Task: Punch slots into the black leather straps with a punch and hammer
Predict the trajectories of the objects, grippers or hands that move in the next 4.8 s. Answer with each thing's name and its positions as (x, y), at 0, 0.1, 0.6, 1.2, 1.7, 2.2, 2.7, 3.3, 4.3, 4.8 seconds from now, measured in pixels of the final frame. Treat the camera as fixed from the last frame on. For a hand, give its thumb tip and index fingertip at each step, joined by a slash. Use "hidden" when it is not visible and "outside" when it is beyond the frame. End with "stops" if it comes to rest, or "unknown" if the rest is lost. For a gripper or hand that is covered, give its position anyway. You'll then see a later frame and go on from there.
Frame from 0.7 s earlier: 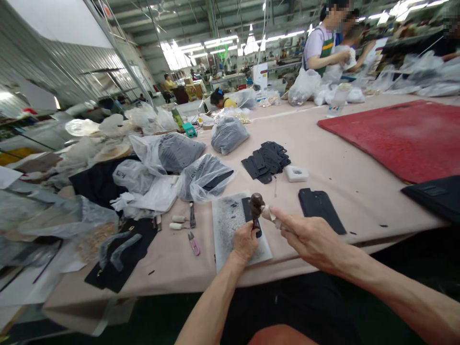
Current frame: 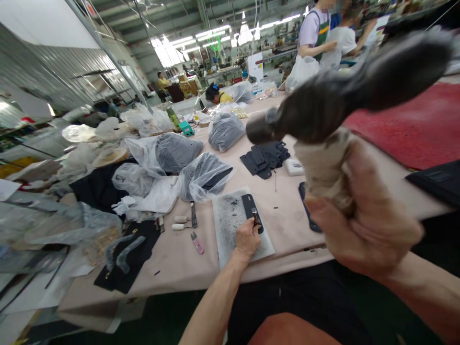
ball-peen hammer with wrapped handle: (331, 129) (261, 208) (289, 204) stops
metal slot punch: (255, 218) (256, 220) (255, 220) (234, 215) (243, 217) (246, 216) (251, 220) stops
left hand: (255, 227)/(259, 225) (255, 227)/(259, 225) (255, 227)/(258, 225) (246, 220)/(248, 220) (251, 224)/(254, 224) (253, 225)/(256, 224) (255, 228)/(259, 225) stops
right hand: (302, 210)/(310, 166) (294, 224)/(278, 196) (292, 214)/(291, 206) (267, 227)/(263, 224) (267, 231)/(270, 230) (270, 236)/(273, 233) (275, 236)/(267, 230) (272, 231)/(267, 229) (275, 236)/(267, 227) (273, 232)/(268, 233)

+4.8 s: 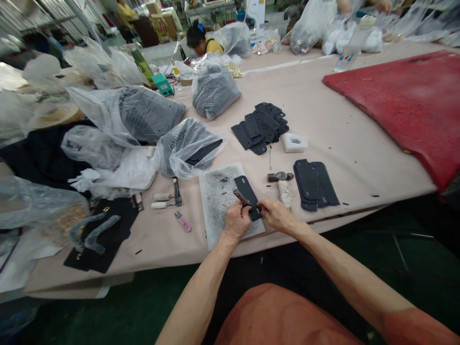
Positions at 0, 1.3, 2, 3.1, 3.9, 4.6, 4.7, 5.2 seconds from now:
metal slot punch: (242, 198) (232, 200) (253, 222) (228, 210) (219, 207) (222, 206) stops
black leather strap: (247, 196) (248, 191) (247, 190) (247, 193) (251, 182) hidden hidden hidden
left hand: (247, 207)/(250, 206) (240, 208)/(244, 203) (242, 225)/(246, 226) (236, 217)/(241, 213) (230, 210)/(236, 209) (233, 211)/(238, 210) stops
right hand: (264, 211)/(258, 212) (255, 214)/(254, 213) (247, 216)/(248, 214) (301, 232)/(297, 233) (262, 187)/(261, 188) (284, 242)/(272, 231) (294, 241)/(288, 239) (300, 185)/(313, 180)

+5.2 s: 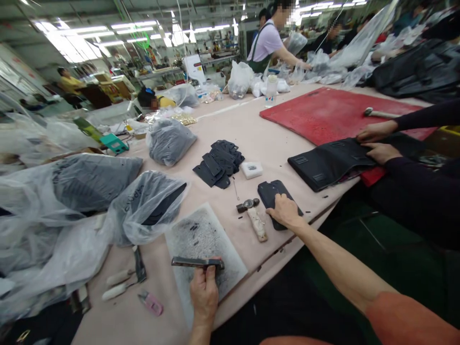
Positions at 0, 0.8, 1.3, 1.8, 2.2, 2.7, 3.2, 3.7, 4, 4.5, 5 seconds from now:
metal slot punch: (196, 263) (199, 264) (195, 264) (194, 265) (189, 268) (194, 247) (205, 243) (203, 242) (203, 241) (205, 240) (215, 236)
black leather strap: (270, 202) (239, 244) (235, 257) (231, 259) (234, 236) (234, 260) (233, 266) (229, 266) (228, 266) (229, 266) (232, 268)
left hand: (212, 265)/(216, 260) (212, 266)/(217, 261) (209, 265)/(215, 261) (208, 266)/(214, 261) (202, 266)/(208, 261) (207, 249)/(211, 243) (214, 244)/(218, 239) (214, 242)/(217, 239) (215, 241)/(218, 237) (215, 241)/(218, 236) (217, 241)/(220, 240)
right hand: (268, 209)/(277, 200) (242, 243)/(247, 242) (236, 246)/(230, 231) (230, 229)/(232, 229) (248, 232)/(251, 224) (245, 277)/(241, 255) (232, 264)/(227, 242) (229, 265)/(227, 243) (229, 265)/(227, 242) (229, 264)/(227, 242) (242, 249)/(240, 234)

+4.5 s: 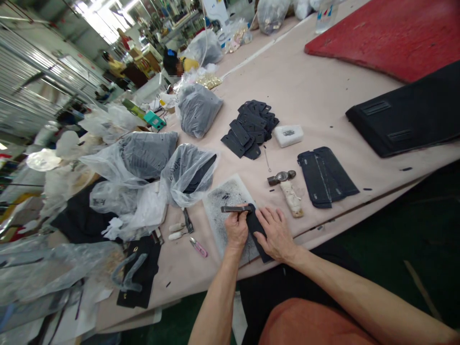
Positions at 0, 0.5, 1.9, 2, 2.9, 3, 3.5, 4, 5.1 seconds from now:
ball-peen hammer with wrapped handle: (287, 190) (287, 190) (231, 210) (213, 187) (261, 183) (274, 181) (282, 190) stops
metal slot punch: (234, 209) (244, 205) (247, 203) (246, 200) (245, 202) (246, 203) (244, 205) (226, 212) (244, 212)
black leather strap: (258, 233) (261, 235) (261, 235) (261, 235) (261, 235) (261, 235) (259, 234) (257, 230) (269, 240)
left hand: (244, 210)/(247, 206) (246, 210)/(249, 209) (247, 212)/(249, 210) (247, 212)/(250, 210) (247, 211)/(250, 209) (247, 211)/(250, 209) (246, 211)/(249, 210) (237, 214)/(240, 214) (253, 219)/(258, 214)
right hand: (258, 232)/(256, 212) (271, 221)/(269, 206) (258, 217)/(234, 194) (253, 215)/(225, 182) (280, 198)/(271, 177) (286, 190)/(283, 173) (255, 240)/(253, 214) (257, 241)/(257, 216) (267, 220)/(265, 214)

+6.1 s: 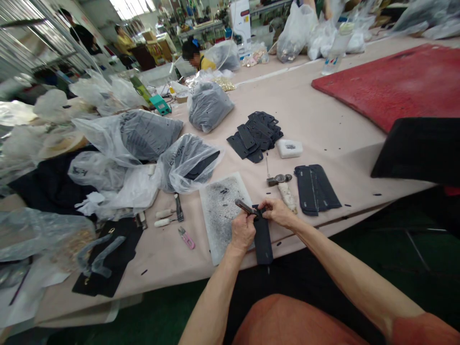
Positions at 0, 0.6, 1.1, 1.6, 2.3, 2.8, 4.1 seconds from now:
metal slot punch: (246, 207) (248, 209) (248, 208) (239, 209) stops
black leather strap: (262, 236) (262, 236) (262, 236) (260, 229) (244, 199) stops
left hand: (251, 215)/(255, 213) (252, 216)/(257, 213) (252, 216)/(257, 213) (247, 214)/(251, 211) (242, 215)/(246, 211) (244, 213)/(248, 210) (245, 213)/(248, 209)
right hand: (265, 215)/(260, 211) (274, 192)/(272, 194) (320, 238)/(312, 237) (266, 229)/(268, 233) (256, 208)/(254, 202) (256, 217)/(251, 211) (259, 219)/(253, 214)

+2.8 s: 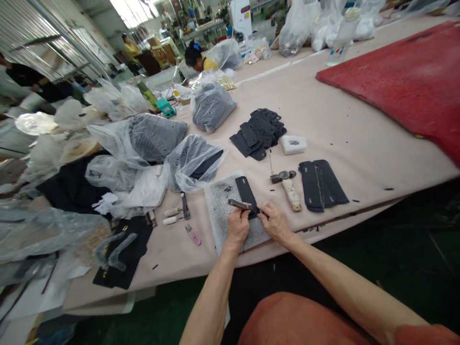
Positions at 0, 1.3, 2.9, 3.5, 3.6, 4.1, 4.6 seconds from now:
pink thread snips: (193, 236) (193, 236) hidden (384, 164) (384, 164) hidden hidden

